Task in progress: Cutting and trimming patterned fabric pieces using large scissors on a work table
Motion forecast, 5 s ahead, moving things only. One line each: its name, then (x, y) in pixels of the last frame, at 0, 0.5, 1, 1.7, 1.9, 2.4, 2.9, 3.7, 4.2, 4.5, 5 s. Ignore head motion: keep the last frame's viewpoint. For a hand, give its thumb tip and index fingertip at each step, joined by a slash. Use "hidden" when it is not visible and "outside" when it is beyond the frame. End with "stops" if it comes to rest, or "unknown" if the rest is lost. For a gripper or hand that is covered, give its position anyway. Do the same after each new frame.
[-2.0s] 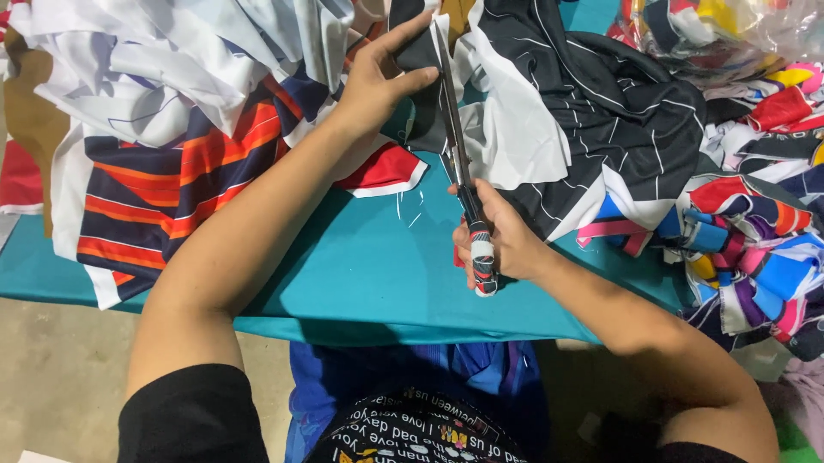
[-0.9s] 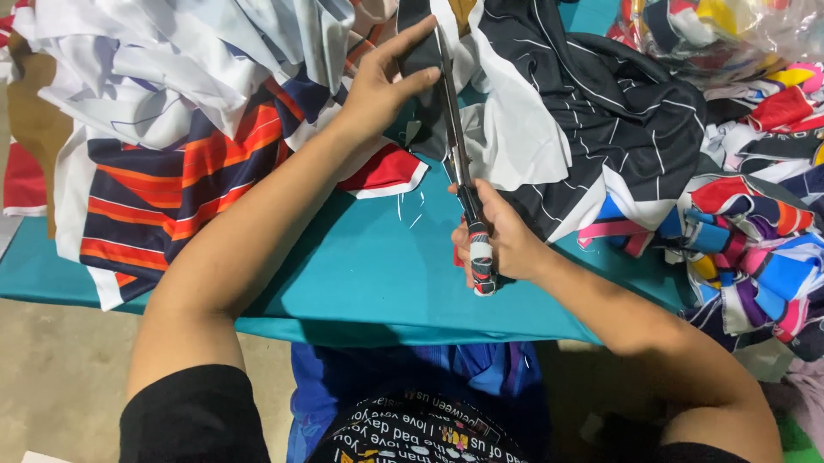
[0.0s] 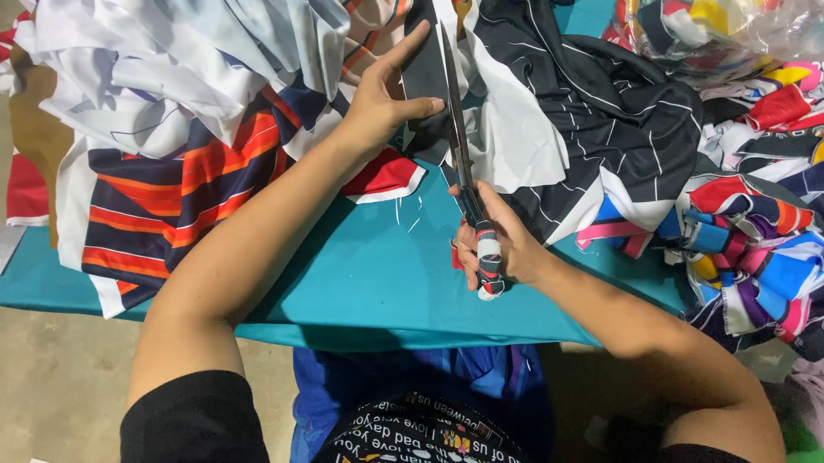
large tailor scissors with cloth-wrapped handles: (465, 177) (461, 177) (466, 177) (464, 176) (465, 176) (467, 175) (468, 174) (470, 173) (465, 172) (466, 172) (561, 162)
narrow dark gray fabric strip: (426, 80) (422, 78) (427, 83) (429, 82) (430, 82) (434, 86) (434, 87) (440, 92) (424, 96) (389, 112) (401, 118)
left hand: (440, 107)/(426, 27) (432, 81)/(425, 29) (437, 97)/(426, 31) (443, 101)/(429, 31) (445, 101)/(428, 30) (446, 107)/(432, 35) (450, 114)/(435, 37) (454, 124)/(442, 44) (422, 77)/(427, 47) (384, 68)/(406, 52) (403, 97)/(424, 84)
right hand: (457, 247)/(449, 196) (453, 253)/(446, 197) (473, 245)/(450, 194) (453, 240)/(449, 200) (452, 240)/(449, 198) (453, 243)/(451, 197) (454, 242)/(452, 193) (455, 242)/(454, 190) (460, 223)/(450, 191) (459, 229)/(452, 191) (597, 228)/(589, 187)

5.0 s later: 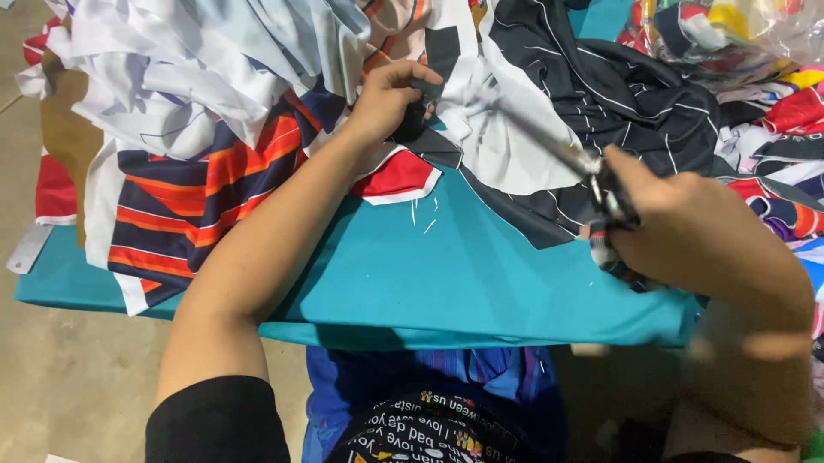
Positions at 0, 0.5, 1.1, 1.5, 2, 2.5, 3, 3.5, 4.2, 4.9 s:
large tailor scissors with cloth-wrapped handles: (577, 162) (572, 210) (586, 201) (639, 171) (628, 128) (568, 92) (530, 77) (524, 83) (600, 84) (578, 87)
narrow dark gray fabric strip: (415, 118) (427, 124) (415, 128) (417, 130) (425, 131) (433, 138) (468, 144) (477, 134) (505, 158) (466, 136)
left hand: (417, 97)/(439, 84) (442, 98)/(449, 93) (400, 83)/(414, 62) (409, 86)/(423, 68) (423, 98)/(435, 74) (437, 101)/(462, 80) (463, 141)/(505, 120) (465, 139)/(458, 179) (504, 183)/(518, 153) (471, 134)/(483, 110)
right hand: (613, 228)/(606, 187) (648, 278)/(590, 208) (665, 285)/(626, 183) (668, 270)/(693, 170) (606, 198)/(669, 117) (595, 174)/(617, 71) (490, 142)/(524, 108) (488, 156)/(522, 111) (549, 127)/(588, 80) (530, 123)/(563, 98)

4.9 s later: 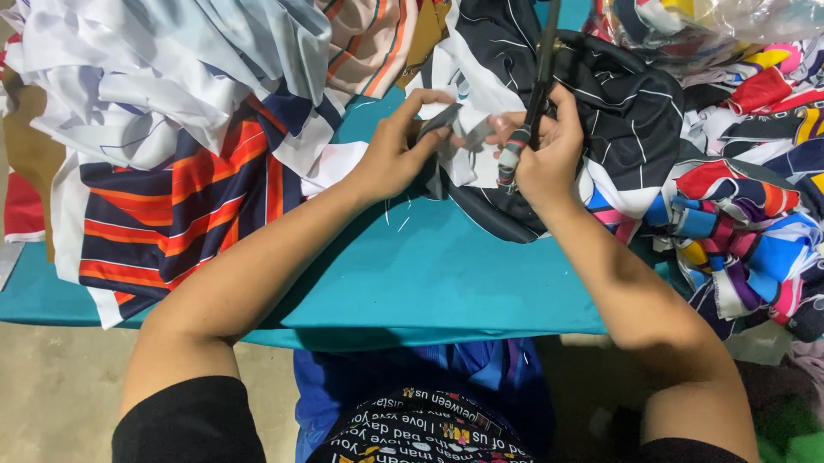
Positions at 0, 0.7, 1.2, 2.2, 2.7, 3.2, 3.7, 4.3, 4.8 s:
large tailor scissors with cloth-wrapped handles: (542, 80) (501, 76) (466, 90) (492, 86) (556, 64) (534, 67) (555, 60) (523, 70) (521, 69)
narrow dark gray fabric strip: (435, 134) (439, 156) (418, 133) (427, 118) hidden hidden hidden hidden hidden
black pinstriped fabric with white border: (541, 116) (545, 118) (543, 118) (550, 126) stops
left hand: (440, 131)/(450, 107) (441, 126)/(441, 115) (429, 128)/(429, 97) (415, 111)/(438, 101) (460, 24)/(456, 2) outside/(483, 10) (449, 85)/(452, 78) (474, 80)/(443, 70) (451, 96)/(432, 103)
right hand: (498, 118)/(529, 91) (464, 143)/(500, 97) (455, 155)/(481, 110) (488, 164)/(497, 104) (512, 141)/(544, 89) (502, 143)/(526, 93) (516, 145)/(549, 82) (503, 148)/(524, 87) (503, 145)/(524, 86)

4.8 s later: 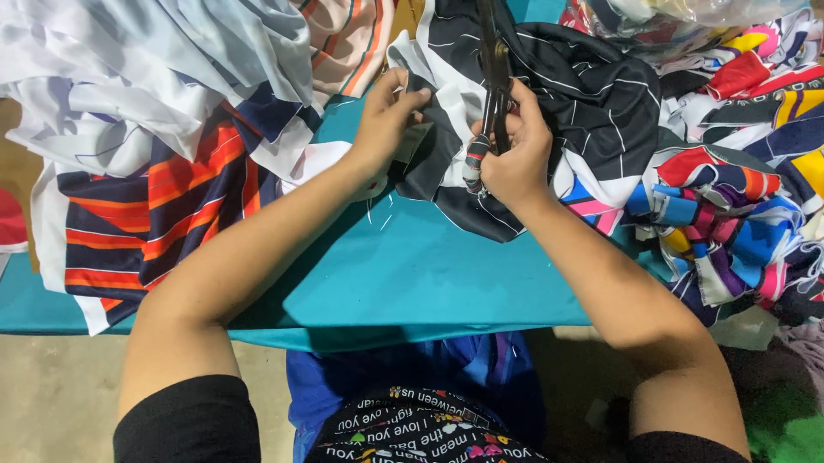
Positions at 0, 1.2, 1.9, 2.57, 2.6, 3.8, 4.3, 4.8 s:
large tailor scissors with cloth-wrapped handles: (496, 62) (506, 65) (499, 65) (497, 65) (496, 66) (468, 134) (493, 78) (507, 55)
left hand: (428, 92)/(410, 99) (441, 117)/(456, 112) (411, 96)/(430, 101) (410, 89)/(422, 80) (413, 89)/(424, 81) (366, 55)/(355, 21) (366, 64)/(367, 34) (447, 148)/(423, 125)
right hand: (482, 139)/(500, 79) (487, 138)/(490, 94) (484, 141)/(492, 90) (468, 135)/(494, 88) (467, 138)/(492, 88) (535, 163)/(468, 160) (482, 148)/(492, 87) (478, 130)/(514, 72)

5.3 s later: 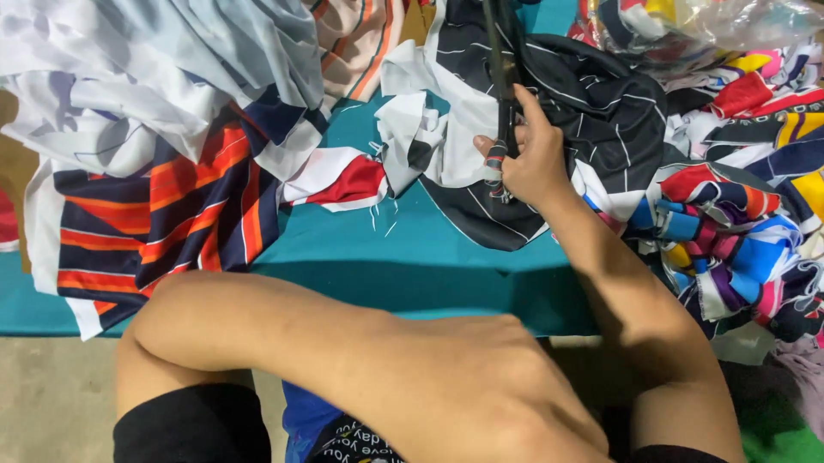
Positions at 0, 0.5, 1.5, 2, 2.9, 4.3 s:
large tailor scissors with cloth-wrapped handles: (503, 71) (508, 69) (519, 68) (513, 69) (513, 72) (411, 155)
left hand: outside/(553, 457) (450, 124)/(425, 128) (432, 104)/(411, 91) (429, 124)/(425, 98) (433, 114)/(435, 94) (453, 131)/(447, 129)
right hand: (479, 142)/(513, 86) (482, 140)/(515, 82) (483, 133)/(523, 79) (476, 139)/(513, 81) (476, 140)/(515, 82) (439, 203)/(431, 149)

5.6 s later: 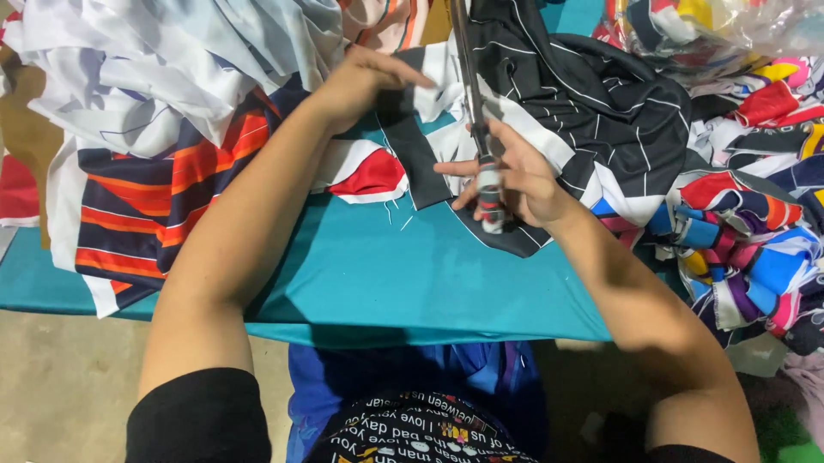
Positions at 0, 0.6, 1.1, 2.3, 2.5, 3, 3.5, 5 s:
large tailor scissors with cloth-wrapped handles: (474, 103) (491, 118) (469, 155) (464, 152) (462, 154) (462, 154) (463, 156) (457, 162)
black pinstriped fabric with white border: (548, 126) (547, 121) (543, 109) (549, 117) stops
left hand: (403, 79)/(429, 81) (404, 50)/(408, 22) (395, 44)/(391, 12) (447, 100)/(436, 8) (449, 103)/(437, 10) (448, 103)/(439, 7) (449, 104)/(439, 3) (432, 64)/(432, 8)
right hand: (492, 174)/(471, 131) (522, 172)/(485, 148) (533, 193)/(460, 182) (480, 230)/(455, 193) (468, 229)/(455, 196) (463, 229)/(452, 196) (463, 227)/(453, 196) (453, 217)/(444, 191)

